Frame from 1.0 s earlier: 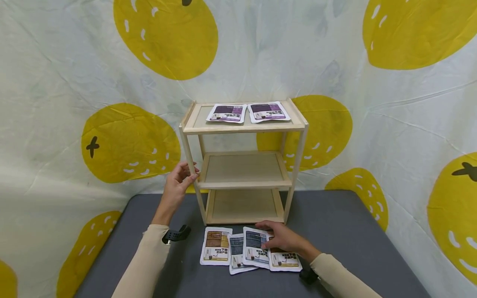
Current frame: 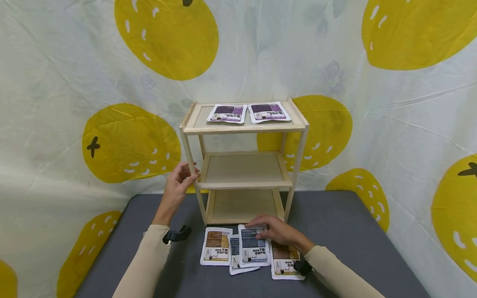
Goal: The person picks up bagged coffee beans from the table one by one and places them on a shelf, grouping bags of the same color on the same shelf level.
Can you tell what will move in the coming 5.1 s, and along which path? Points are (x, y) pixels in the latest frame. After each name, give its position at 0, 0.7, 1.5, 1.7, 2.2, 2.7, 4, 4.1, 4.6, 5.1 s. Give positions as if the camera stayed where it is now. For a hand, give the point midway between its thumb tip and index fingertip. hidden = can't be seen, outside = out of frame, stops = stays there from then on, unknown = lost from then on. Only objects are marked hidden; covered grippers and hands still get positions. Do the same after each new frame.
blue and white coffee bag: (254, 246) (249, 246) (251, 243) (252, 241) (250, 237) (249, 231) (250, 181) (250, 178) (252, 168) (255, 166)
right hand: (256, 234) (256, 239) (257, 236) (257, 234) (256, 229) (256, 223) (259, 172) (259, 169) (262, 159) (263, 155)

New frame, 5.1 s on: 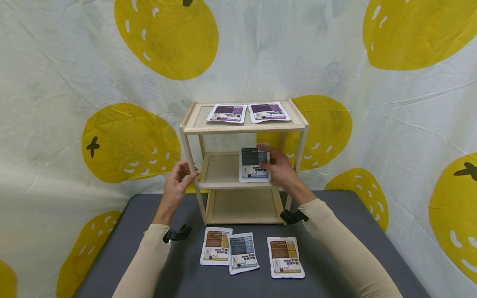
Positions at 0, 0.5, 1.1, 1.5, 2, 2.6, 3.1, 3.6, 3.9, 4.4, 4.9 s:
right hand: (263, 155) (262, 157) (267, 157) (269, 155) (265, 165) (248, 198) (246, 222) (250, 230) (251, 234) (249, 242) (247, 244)

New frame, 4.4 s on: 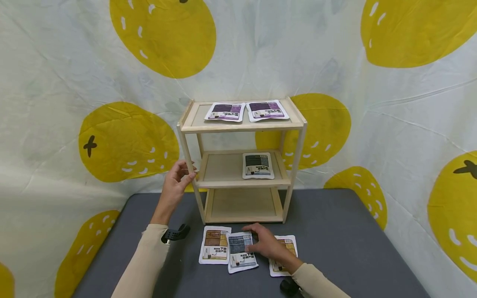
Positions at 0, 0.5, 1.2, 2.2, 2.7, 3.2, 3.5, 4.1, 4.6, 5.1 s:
blue and white coffee bag: (241, 252) (242, 252) (241, 252) (241, 240) (240, 232) (239, 226) (238, 222) (239, 210) (239, 195) (238, 185)
right hand: (248, 241) (245, 243) (246, 247) (248, 232) (247, 224) (247, 218) (247, 215) (249, 202) (251, 188) (251, 178)

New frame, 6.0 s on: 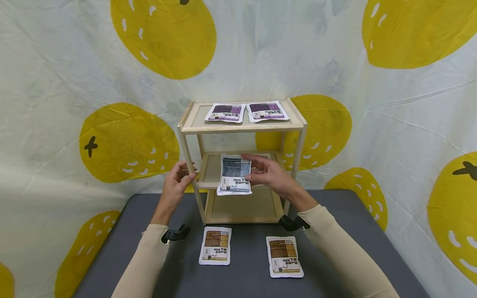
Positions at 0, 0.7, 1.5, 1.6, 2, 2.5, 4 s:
blue and white coffee bag: (235, 175) (233, 171) (231, 167) stops
right hand: (248, 167) (245, 163) (242, 159) (242, 159) (240, 157) (240, 157) (244, 171)

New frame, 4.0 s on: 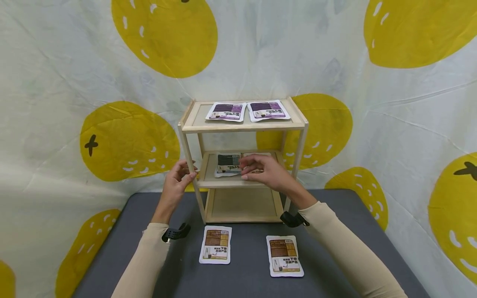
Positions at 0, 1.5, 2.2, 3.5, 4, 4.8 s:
brown and white coffee bag: (284, 256) (284, 256) (284, 256) (278, 251) (272, 246) (263, 234)
right hand: (245, 170) (275, 224) (288, 237) (282, 243) (277, 240) (271, 227)

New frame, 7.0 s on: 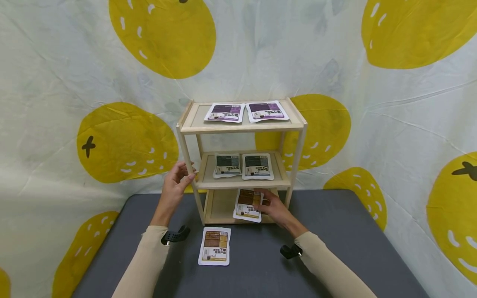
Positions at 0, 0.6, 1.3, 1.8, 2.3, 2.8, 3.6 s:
right hand: (259, 198) (260, 197) (267, 198) (265, 199) (256, 203) (240, 221) (231, 228)

